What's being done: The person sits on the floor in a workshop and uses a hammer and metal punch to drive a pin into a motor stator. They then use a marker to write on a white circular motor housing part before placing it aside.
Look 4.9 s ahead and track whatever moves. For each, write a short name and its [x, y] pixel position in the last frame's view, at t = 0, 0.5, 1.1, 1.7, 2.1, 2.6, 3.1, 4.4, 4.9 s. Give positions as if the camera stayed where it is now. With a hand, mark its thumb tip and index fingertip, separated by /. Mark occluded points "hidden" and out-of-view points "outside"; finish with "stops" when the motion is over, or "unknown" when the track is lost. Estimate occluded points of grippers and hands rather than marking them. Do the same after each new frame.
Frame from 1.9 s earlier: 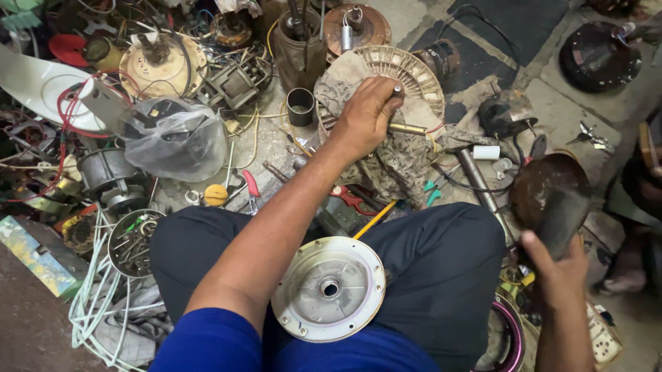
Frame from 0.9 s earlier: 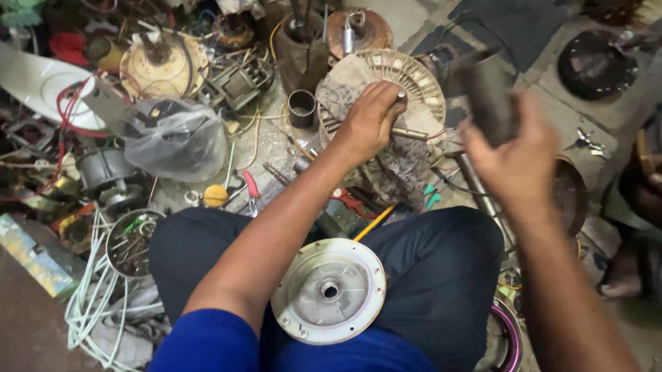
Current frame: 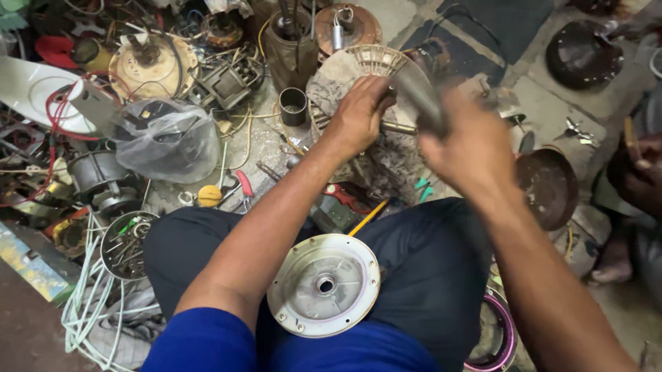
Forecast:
dark steel pipe: [422, 98] [514, 65] [455, 155] [453, 131] [452, 132] [489, 89] [472, 75] [593, 63] [429, 114]
metal punch: [390, 90] [392, 86] [379, 77] [393, 75] [381, 95] [383, 93] [386, 95] [388, 100] [394, 97]
left hand: [390, 101]/[391, 87] [393, 98]/[388, 90] [383, 83]/[382, 78] [387, 49]/[388, 55] [388, 100]/[386, 93] [391, 99]/[388, 91] [390, 104]/[389, 91] stops
right hand: [438, 116]/[465, 86] [470, 100]/[515, 76] [436, 161]/[421, 151] [427, 133]/[425, 120] [426, 130]/[427, 125] [462, 123]/[498, 89] [456, 107]/[495, 77] [494, 126]/[546, 80] [430, 151]/[453, 122]

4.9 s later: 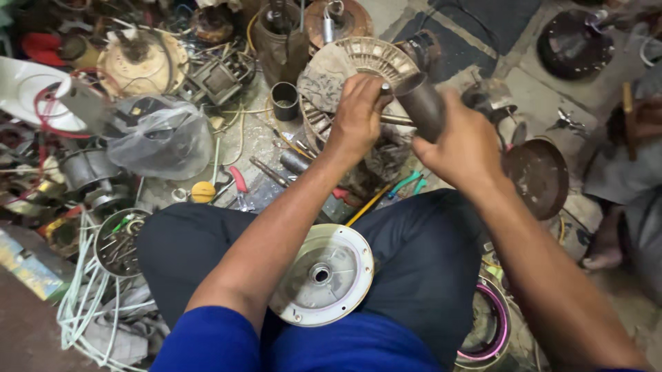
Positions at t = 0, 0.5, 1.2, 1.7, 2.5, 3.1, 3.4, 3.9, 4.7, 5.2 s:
dark steel pipe: [422, 106] [615, 58] [431, 98] [437, 115] [455, 100] [475, 49] [519, 60] [598, 37] [407, 95] [408, 59]
metal punch: [386, 89] [382, 87] [352, 64] [380, 66] [376, 79] [375, 79] [377, 77] [375, 77] stops
motor stator with shaft: [384, 120] [384, 120] [356, 101] [373, 112] stops
left hand: [386, 99]/[386, 84] [385, 98]/[383, 82] [343, 49]/[350, 45] [375, 58]/[373, 50] [381, 89]/[378, 75] [376, 91]/[374, 78] [380, 90]/[377, 79] [378, 89]/[374, 73] [375, 87]/[374, 72] [372, 93]/[370, 76]
right hand: [423, 145]/[446, 115] [426, 110]/[450, 53] [400, 95]/[411, 92] [411, 103]/[411, 104] [428, 126]/[469, 82] [447, 87]/[490, 41] [443, 83]/[488, 29] [446, 101]/[474, 46] [419, 119]/[438, 80] [414, 116]/[437, 62]

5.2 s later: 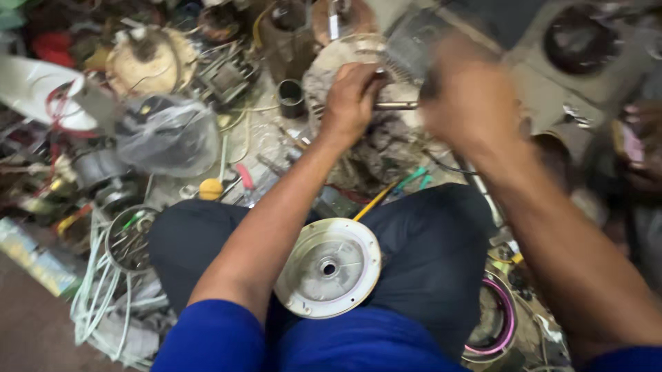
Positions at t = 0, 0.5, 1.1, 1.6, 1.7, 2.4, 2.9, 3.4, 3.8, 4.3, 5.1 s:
dark steel pipe: [416, 50] [446, 106] [443, 113] [398, 147] [394, 148] [390, 151] [466, 136] [471, 111] [464, 94] [428, 80] [594, 30]
metal punch: [380, 72] [371, 57] [386, 47] [380, 63] [380, 61] [380, 60] [411, 68] [388, 61] [390, 69] [393, 67] [389, 77]
stained grey rag: [389, 141] [389, 141] [389, 141] [389, 141] [379, 155] [369, 160] [385, 145] stops
left hand: [379, 84]/[378, 68] [380, 63]/[377, 57] [382, 23]/[376, 25] [381, 45]/[376, 41] [379, 39]/[372, 42] [383, 40]/[376, 28] [413, 79]/[406, 71] [391, 71]/[385, 61] [395, 78]/[385, 69] [392, 80]/[385, 72] [393, 84]/[389, 69]
right hand: [421, 106]/[444, 53] [422, 98]/[416, 95] [417, 97]/[417, 100] [376, 145]/[378, 138] [371, 150]/[377, 142] [393, 174]/[408, 146] [439, 139]/[444, 138] [441, 134]/[483, 92] [433, 125]/[460, 101] [442, 99]/[474, 60] [537, 60]/[609, 4]

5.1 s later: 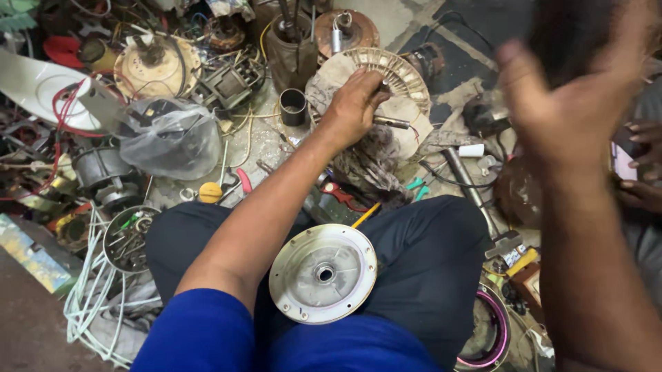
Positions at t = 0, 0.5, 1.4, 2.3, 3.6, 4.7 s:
dark steel pipe: [569, 41] [536, 56] [424, 95] [438, 144] [448, 117] [504, 50]
metal punch: [384, 87] [374, 84] [391, 87] [367, 66] [373, 81] [372, 85]
left hand: [387, 94]/[383, 80] [381, 92]/[380, 80] [391, 95]/[391, 82] [372, 72]/[368, 66] [378, 88]/[376, 80] [375, 95]/[373, 83]
right hand: [520, 69]/[581, 18] [501, 90]/[549, 56] [422, 134]/[449, 99] [417, 144]/[407, 137] [421, 110]/[421, 113] [467, 97]/[505, 60]

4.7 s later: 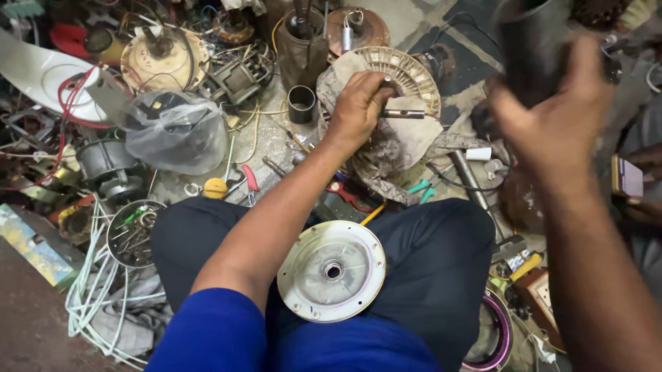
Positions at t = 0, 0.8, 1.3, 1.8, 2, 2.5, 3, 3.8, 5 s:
dark steel pipe: [533, 52] [532, 48] [486, 58] [527, 46] [623, 52] [610, 46] [521, 48] [436, 100] [431, 94]
metal punch: [387, 82] [376, 69] [395, 74] [395, 78] [394, 78] [398, 79] [398, 84] stops
left hand: [389, 92]/[388, 79] [383, 81]/[379, 70] [398, 87]/[394, 72] [396, 90]/[393, 76] [397, 88]/[393, 73] [399, 91]/[395, 78] [399, 93]/[395, 79] [397, 89]/[399, 72] [398, 99]/[395, 86]
right hand: [488, 100]/[532, 62] [490, 79]/[528, 59] [461, 86]/[497, 56] [497, 82]/[544, 51] [502, 74]/[560, 28] [529, 62]/[568, 20] [486, 68]/[533, 26] [453, 112]/[482, 79] [443, 128]/[466, 104]

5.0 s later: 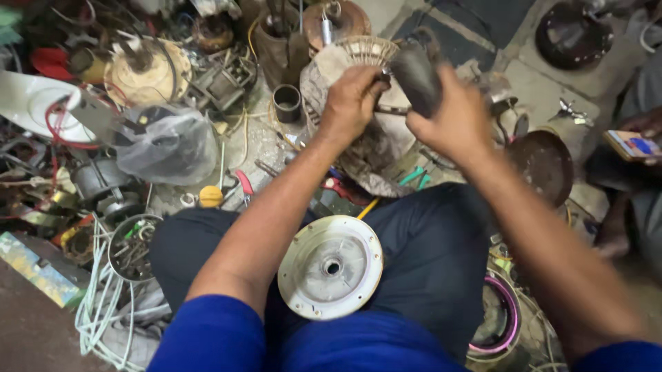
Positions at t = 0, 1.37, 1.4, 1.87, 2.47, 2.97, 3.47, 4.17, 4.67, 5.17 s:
dark steel pipe: [416, 81] [428, 110] [429, 110] [418, 148] [479, 45] [443, 55] [472, 42] [474, 128] [438, 117] [416, 95]
metal punch: [384, 75] [378, 62] [376, 63] [375, 65] [382, 79] [383, 76] [379, 72] [358, 57] [340, 37] [356, 33]
motor stator with shaft: [376, 109] [372, 99] [372, 100] [367, 107] [367, 107] [367, 107] [367, 107] [367, 107] [367, 107] [336, 84]
left hand: [381, 89]/[376, 76] [379, 73]/[376, 61] [379, 74]/[376, 61] [376, 78]/[372, 65] [385, 89]/[383, 73] [385, 85]/[381, 70] [379, 81]/[379, 69] [363, 57]/[359, 52] [340, 28]/[338, 30] [348, 16]/[348, 28]
right hand: [430, 115]/[452, 88] [402, 98]/[403, 98] [403, 98]/[405, 100] [394, 167]/[420, 137] [447, 81]/[479, 39] [439, 78]/[468, 36] [444, 81]/[496, 41] [429, 133]/[441, 121] [406, 127]/[406, 118] [391, 91]/[389, 92]

